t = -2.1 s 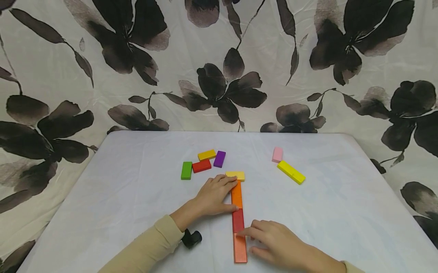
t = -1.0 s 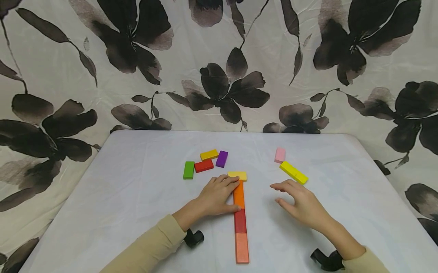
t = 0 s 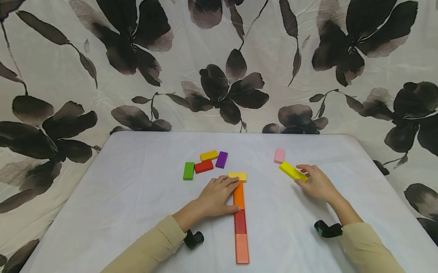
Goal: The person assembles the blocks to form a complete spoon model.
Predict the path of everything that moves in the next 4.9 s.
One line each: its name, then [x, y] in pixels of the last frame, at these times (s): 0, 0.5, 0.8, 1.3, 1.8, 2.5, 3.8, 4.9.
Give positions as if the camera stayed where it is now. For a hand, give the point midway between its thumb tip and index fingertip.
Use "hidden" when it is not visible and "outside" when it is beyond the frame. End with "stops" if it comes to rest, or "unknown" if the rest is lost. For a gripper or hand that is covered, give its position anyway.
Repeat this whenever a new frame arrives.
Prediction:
long yellow block: [293, 172] [293, 172] [292, 171] [291, 169] [281, 164] [259, 161] [238, 167] [236, 168]

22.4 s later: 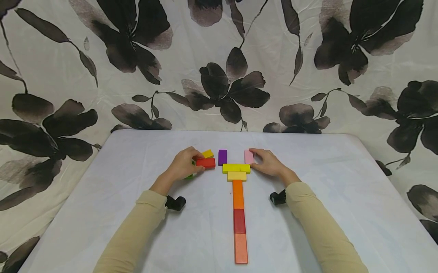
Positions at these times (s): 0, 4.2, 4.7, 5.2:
short red block: [206, 163] hidden [237, 160] [237, 160]

